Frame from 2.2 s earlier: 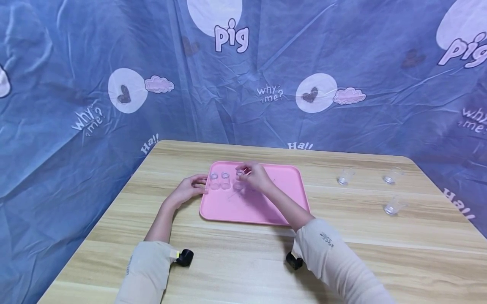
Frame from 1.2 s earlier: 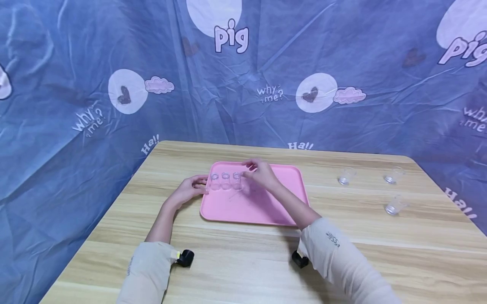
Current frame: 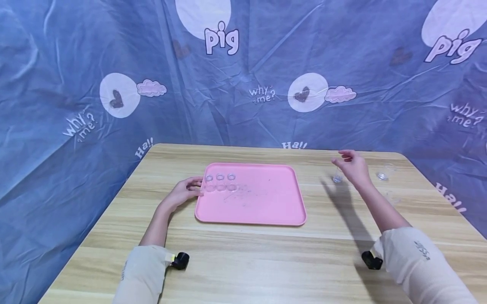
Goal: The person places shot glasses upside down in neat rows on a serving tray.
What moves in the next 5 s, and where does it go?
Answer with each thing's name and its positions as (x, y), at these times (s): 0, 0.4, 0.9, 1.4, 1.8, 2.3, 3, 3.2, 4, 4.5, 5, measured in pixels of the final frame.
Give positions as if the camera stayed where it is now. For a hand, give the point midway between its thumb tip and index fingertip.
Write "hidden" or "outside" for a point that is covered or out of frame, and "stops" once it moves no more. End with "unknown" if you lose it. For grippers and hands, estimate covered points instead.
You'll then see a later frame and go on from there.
clear shot glass: (339, 175) (339, 175) (338, 174) (338, 174) (337, 175) (329, 173) (307, 169) (299, 170) (273, 173) (261, 174) (257, 175)
right hand: (344, 156) (353, 162) (346, 174) (345, 179) (344, 179) (335, 177) (311, 173) (303, 174) (277, 178) (264, 181) (261, 182)

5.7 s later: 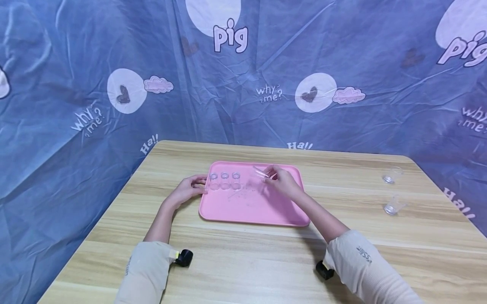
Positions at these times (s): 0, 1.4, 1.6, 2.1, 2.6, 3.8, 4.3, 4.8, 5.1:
clear shot glass: (263, 174) (249, 179) stops
right hand: (269, 178) (251, 174) (249, 175) (249, 177) (253, 174) (351, 168) (386, 180) (404, 193) (407, 200)

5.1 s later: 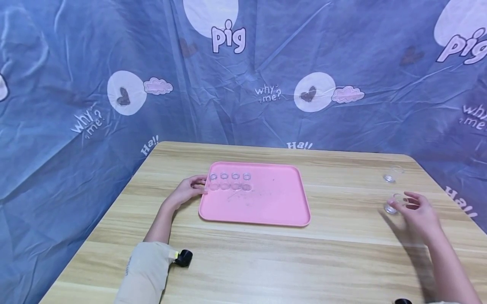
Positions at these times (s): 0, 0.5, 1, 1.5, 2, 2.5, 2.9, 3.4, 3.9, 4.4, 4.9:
clear shot glass: (395, 203) (395, 203) (396, 203) (394, 202) (381, 192) (359, 185) (346, 180) (331, 175) (316, 171) (301, 167) (286, 168)
right hand: (408, 200) (401, 206) (401, 210) (400, 209) (385, 196) (365, 189) (351, 184) (337, 180) (321, 175) (306, 171) (291, 172)

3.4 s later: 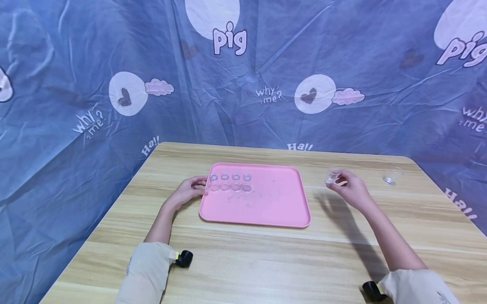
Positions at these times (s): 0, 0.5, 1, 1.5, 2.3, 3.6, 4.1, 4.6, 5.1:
clear shot glass: (332, 177) (317, 172) (302, 168) (287, 169) (275, 174) (268, 178) (262, 180) (259, 183) (258, 183)
right hand: (337, 181) (321, 176) (306, 172) (291, 173) (280, 179) (269, 174) (264, 176) (261, 180) (260, 179)

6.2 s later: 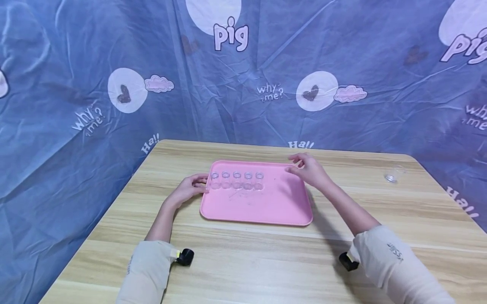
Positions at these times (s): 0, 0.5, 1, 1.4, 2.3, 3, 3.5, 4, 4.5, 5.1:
right hand: (294, 164) (345, 152) (397, 157) (419, 174) (416, 180) (408, 181) (406, 181) (403, 181) stops

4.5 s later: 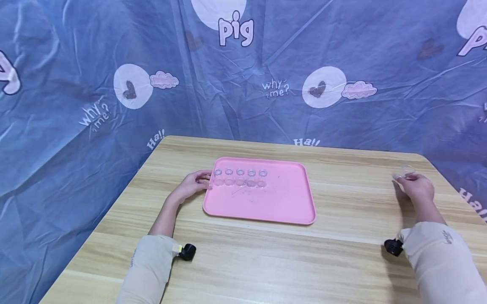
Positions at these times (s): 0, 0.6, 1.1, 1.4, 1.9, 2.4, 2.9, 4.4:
clear shot glass: (402, 174) (401, 173) (388, 174) (375, 172) (360, 163) (345, 161) (328, 163) (292, 171)
right hand: (411, 179) (411, 180) (397, 177) (385, 172) (365, 167) (350, 165) (334, 167) (303, 171)

